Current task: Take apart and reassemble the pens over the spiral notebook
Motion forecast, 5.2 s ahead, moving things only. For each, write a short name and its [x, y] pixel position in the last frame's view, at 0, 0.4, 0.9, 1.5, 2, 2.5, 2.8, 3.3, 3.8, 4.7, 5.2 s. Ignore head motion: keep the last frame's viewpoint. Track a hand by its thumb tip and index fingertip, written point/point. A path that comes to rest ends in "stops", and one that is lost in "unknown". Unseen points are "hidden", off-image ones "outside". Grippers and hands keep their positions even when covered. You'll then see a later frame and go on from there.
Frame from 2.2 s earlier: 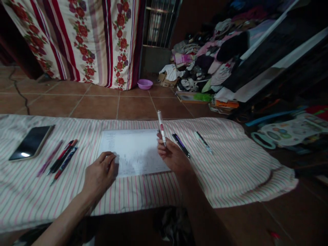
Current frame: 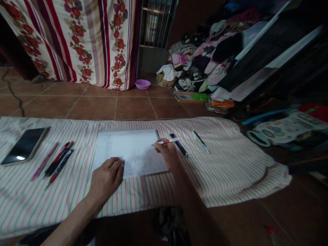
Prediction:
white pen with red grip: [166, 142] [161, 147] [159, 148] [160, 146] [161, 144] [161, 144] [184, 142] [212, 144] [206, 141] [204, 141] [201, 141]
left hand: [123, 166]/[123, 163] [135, 161]/[137, 157] [140, 161]/[143, 160] [138, 160]/[140, 160] [137, 169]/[139, 163] [136, 169]/[139, 164] [136, 169]/[139, 164] [135, 170]/[138, 164] [135, 170]/[139, 164] [135, 169]/[139, 165] [115, 163]/[119, 161]
right hand: [154, 144]/[155, 146] [150, 148]/[150, 150] [148, 154]/[149, 156] [151, 147]/[149, 151] [154, 145]/[151, 147] [156, 145]/[155, 149] [178, 142]/[175, 146] [207, 152]/[206, 151] [210, 145]/[209, 144] [209, 145]/[208, 142] [146, 148]/[145, 143]

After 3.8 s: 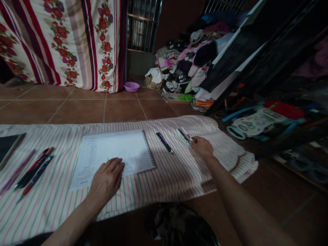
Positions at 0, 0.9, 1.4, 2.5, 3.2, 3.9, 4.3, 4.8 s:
blue pen with red grip: [35, 178] [35, 178] [35, 178] [75, 160] [97, 154] [101, 150] [109, 154] [108, 157]
left hand: [121, 170]/[125, 164] [121, 170]/[125, 165] [100, 165]/[104, 163] [77, 155]/[80, 150] [97, 153]/[99, 149] [104, 152]/[102, 150] [111, 156]/[112, 153] [111, 161]/[115, 155]
right hand: [192, 141]/[191, 140] [191, 141]/[191, 139] [131, 148]/[131, 143] [115, 158]/[113, 156] [107, 161]/[104, 163] [118, 148]/[119, 148] [125, 147]/[126, 144] [123, 147]/[125, 147]

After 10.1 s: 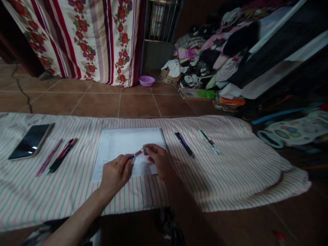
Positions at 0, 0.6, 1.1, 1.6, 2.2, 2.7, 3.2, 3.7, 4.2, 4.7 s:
left hand: [131, 161]/[132, 156] [130, 161]/[131, 156] [130, 161]/[131, 156] [130, 160]/[131, 156] [131, 161]/[132, 156] [132, 161]/[134, 152] [136, 159]/[137, 150] [135, 156]/[139, 150] [135, 156]/[136, 154] [134, 156]/[134, 154]

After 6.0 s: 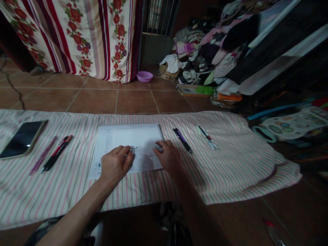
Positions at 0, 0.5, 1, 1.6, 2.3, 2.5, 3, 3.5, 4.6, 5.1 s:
blue pen with red grip: [124, 154] [125, 155] [126, 155] [126, 155] [121, 155] [117, 154] [108, 156] stops
left hand: [131, 152]/[131, 150] [132, 153]/[132, 150] [132, 154]/[132, 151] [133, 154]/[133, 152] [127, 152]/[127, 150] [123, 151]/[123, 149] [115, 150]/[115, 148] [116, 150]/[116, 149] [129, 154]/[130, 151] [128, 154]/[130, 150]
right hand: [156, 149]/[156, 144] [153, 145]/[149, 143] [137, 148]/[134, 147] [139, 148]/[136, 149] [141, 147]/[137, 146] [133, 150]/[130, 148] [126, 150]/[122, 148] [126, 153]/[123, 149] [132, 151]/[129, 149] [136, 149]/[131, 148]

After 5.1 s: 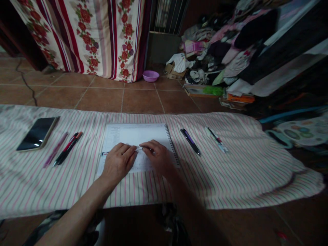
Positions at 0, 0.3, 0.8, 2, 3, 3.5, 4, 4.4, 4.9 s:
blue pen with red grip: [115, 152] [115, 153] [116, 152] [111, 152] [110, 153] [110, 154] [115, 153] [110, 148] [109, 144]
thin white ink refill: [139, 148] [143, 150] [146, 151] [175, 125] [155, 133] [145, 143] stops
left hand: [136, 153]/[138, 149] [137, 154]/[138, 150] [137, 154]/[138, 149] [128, 155]/[130, 151] [125, 156]/[129, 151] [125, 153]/[127, 151] [123, 151]/[129, 149] [119, 141]/[125, 141] [119, 140]/[122, 137]
right hand: [143, 148]/[139, 147] [141, 153]/[138, 148] [144, 151]/[142, 150] [170, 134]/[167, 134] [154, 144]/[152, 142] [149, 154]/[146, 146] [146, 153]/[145, 149] [147, 149]/[144, 147] [148, 149]/[145, 147]

